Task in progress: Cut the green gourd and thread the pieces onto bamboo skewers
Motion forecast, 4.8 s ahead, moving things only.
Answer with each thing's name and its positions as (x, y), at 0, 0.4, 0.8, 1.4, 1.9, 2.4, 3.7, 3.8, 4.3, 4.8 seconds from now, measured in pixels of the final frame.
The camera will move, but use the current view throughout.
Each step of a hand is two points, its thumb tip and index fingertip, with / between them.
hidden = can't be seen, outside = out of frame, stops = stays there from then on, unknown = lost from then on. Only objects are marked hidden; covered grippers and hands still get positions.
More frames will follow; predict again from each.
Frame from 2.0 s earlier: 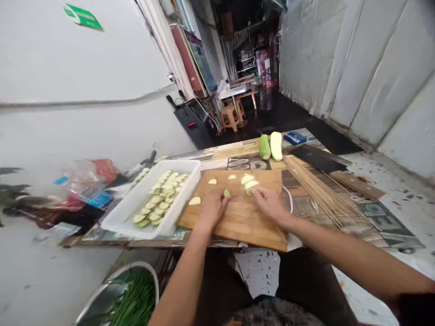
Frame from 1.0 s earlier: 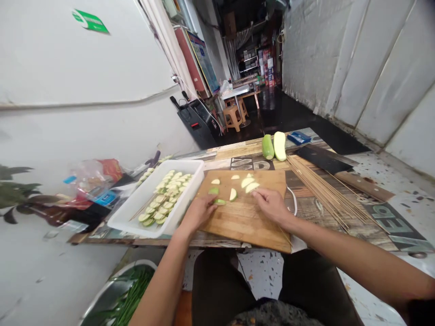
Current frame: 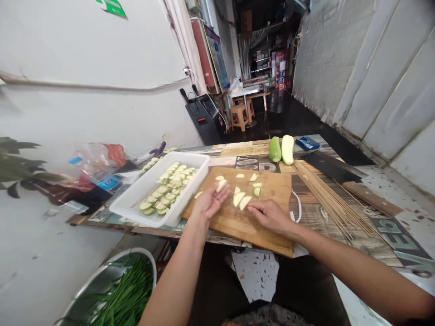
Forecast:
bamboo skewer with gourd slices: (242, 201) (242, 202) (241, 201) (242, 201) (244, 199) (245, 198) (243, 195) (242, 196) (243, 195) (246, 193)
half-moon gourd slice: (222, 186) (222, 186) (223, 185) (228, 186) (232, 182) (234, 182) (230, 181) (230, 180) (230, 180) (234, 177)
left hand: (218, 184)/(222, 182) (219, 185)/(223, 182) (221, 184)/(223, 182) (225, 185)/(226, 183) (227, 180)/(229, 178) (230, 180)/(232, 179) (238, 185)/(239, 186) (239, 184)/(239, 186) (231, 182)/(237, 182) (239, 181)/(246, 183)

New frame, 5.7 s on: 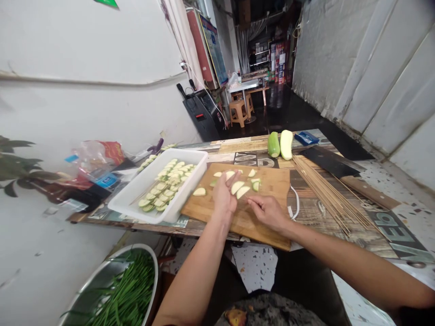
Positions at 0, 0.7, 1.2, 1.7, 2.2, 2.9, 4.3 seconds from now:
bamboo skewer with gourd slices: (241, 189) (255, 176) (245, 183) (238, 192) (238, 192) (239, 192) (242, 186)
half-moon gourd slice: (230, 175) (250, 167) (238, 175) (230, 184) (231, 184) (231, 185) (236, 179)
half-moon gourd slice: hidden (235, 188) (227, 173) (215, 170) (214, 170) (218, 173) (233, 173)
left hand: (227, 174)/(232, 172) (240, 192)/(238, 185) (227, 173)/(228, 169) (214, 169)/(213, 168) (212, 168)/(211, 167) (218, 170)/(217, 169) (231, 168)/(233, 170)
right hand: (250, 202)/(252, 213) (262, 187)/(256, 194) (254, 196)/(255, 206) (251, 203)/(248, 211) (251, 203)/(250, 212) (252, 203)/(252, 213) (252, 200)/(254, 210)

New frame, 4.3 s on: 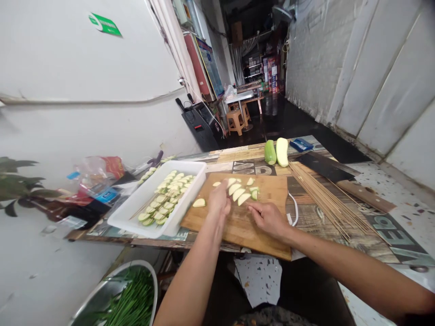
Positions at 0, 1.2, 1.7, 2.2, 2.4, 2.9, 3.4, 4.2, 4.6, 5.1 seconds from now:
bamboo skewer with gourd slices: (240, 195) (155, 189) (165, 182) hidden hidden hidden hidden hidden hidden hidden
bamboo skewer: hidden hidden hidden hidden hidden (306, 172) (250, 207) (252, 205) (252, 210) (251, 211)
half-moon gourd slice: hidden hidden hidden (215, 193) (215, 193) (215, 193) (215, 191) (227, 196) (225, 190) (221, 186)
left hand: (228, 178)/(231, 179) (219, 205)/(223, 214) unknown
right hand: (251, 208)/(253, 219) (166, 184)/(168, 187) (270, 185)/(273, 185) (317, 191)/(321, 184) (322, 189)/(325, 183) (308, 175)/(306, 176) (246, 201)/(240, 205) (247, 201)/(240, 199) (244, 202)/(239, 205) (245, 205)/(238, 208)

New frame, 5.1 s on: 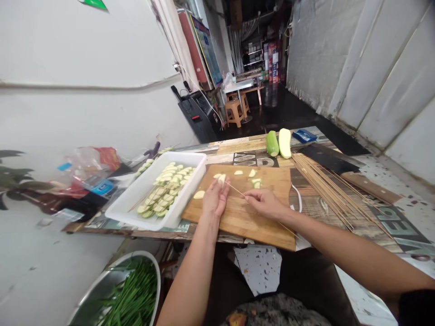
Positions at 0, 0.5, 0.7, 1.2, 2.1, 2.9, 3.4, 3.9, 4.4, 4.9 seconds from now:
bamboo skewer: (254, 203) (254, 204) (254, 204) (255, 204) (255, 204) (256, 206) (256, 207) (256, 206) (259, 195) (258, 195)
half-moon gourd slice: (222, 178) (222, 180) (223, 180) (223, 180) (225, 180) (229, 178) (238, 180) (234, 178) (249, 183) (247, 184)
left hand: (222, 182)/(220, 177) (220, 180)/(221, 178) (220, 180)/(221, 178) (221, 180)/(222, 178) (223, 180)/(224, 179) (224, 176)/(229, 175) (234, 178)/(239, 178) (231, 176)/(237, 175) unknown
right hand: (248, 198)/(240, 200) (247, 198)/(240, 203) (247, 198)/(240, 202) (247, 198)/(240, 202) (247, 198)/(242, 203) (249, 198)/(242, 203) (249, 196)/(252, 206) (247, 195)/(249, 203) (252, 188)/(247, 194) (252, 189)/(245, 194)

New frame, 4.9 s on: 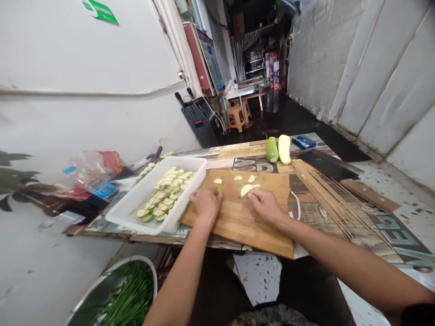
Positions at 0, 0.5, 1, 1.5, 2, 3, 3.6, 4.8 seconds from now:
bamboo skewer: (257, 201) (256, 201) (245, 207) (245, 208) (245, 208) (246, 207) (251, 201) (261, 189)
half-moon gourd slice: (246, 189) (246, 190) (238, 202) (238, 203) (238, 203) (239, 202) (245, 192) (257, 181)
green-skinned gourd slice: (219, 190) (219, 192) (209, 182) (206, 181) (208, 182) (216, 178) (241, 186) (253, 175)
left hand: (219, 191)/(218, 192) (223, 193)/(221, 192) (209, 183)/(209, 181) (205, 182)/(204, 180) (207, 181)/(207, 180) (213, 176)/(213, 177) (238, 184)/(243, 185) (218, 181)/(215, 180)
right hand: (250, 195)/(244, 199) (250, 196)/(245, 201) (245, 207)/(246, 217) (244, 208)/(249, 217) (244, 207)/(250, 216) (245, 207)/(248, 216) (249, 198)/(246, 207) (259, 186)/(253, 190)

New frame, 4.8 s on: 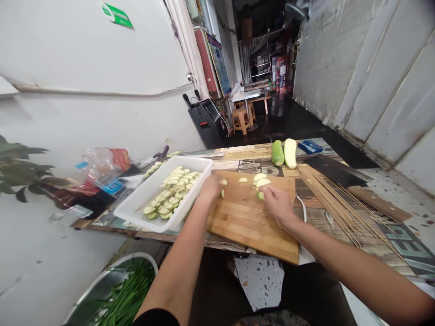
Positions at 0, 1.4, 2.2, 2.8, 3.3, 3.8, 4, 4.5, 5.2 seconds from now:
bamboo skewer: (267, 192) (252, 203) (252, 203) (253, 203) (256, 200) (281, 174) (280, 176) (266, 187) (251, 203)
half-moon gourd slice: (263, 184) (248, 199) (249, 199) (249, 199) (252, 196) (279, 170) (278, 172) (263, 182) (249, 201)
green-skinned gourd slice: (260, 177) (243, 195) (244, 195) (245, 195) (248, 190) (277, 164) (274, 166) (259, 176) (242, 196)
small pale gourd slice: (224, 182) (222, 173) (226, 176) (230, 178) (243, 184) (274, 157) (273, 158) (255, 170) (235, 191)
small gourd wedge: (261, 196) (261, 196) (261, 196) (261, 196) (261, 196) (265, 194) (266, 192) (240, 188) (217, 177)
left hand: (224, 182)/(221, 181) (220, 173)/(221, 173) (224, 176)/(226, 175) (229, 179)/(230, 177) (242, 183)/(244, 182) (268, 199)/(265, 192) (269, 195)/(265, 196) (239, 180)/(240, 180) (215, 176)/(215, 175)
right hand: (265, 189)/(259, 193) (253, 204)/(252, 212) (254, 204)/(256, 214) (254, 204)/(257, 213) (256, 200)/(257, 211) (282, 175)/(274, 177) (279, 178)/(271, 181) (267, 188)/(261, 194) (255, 205)/(260, 214)

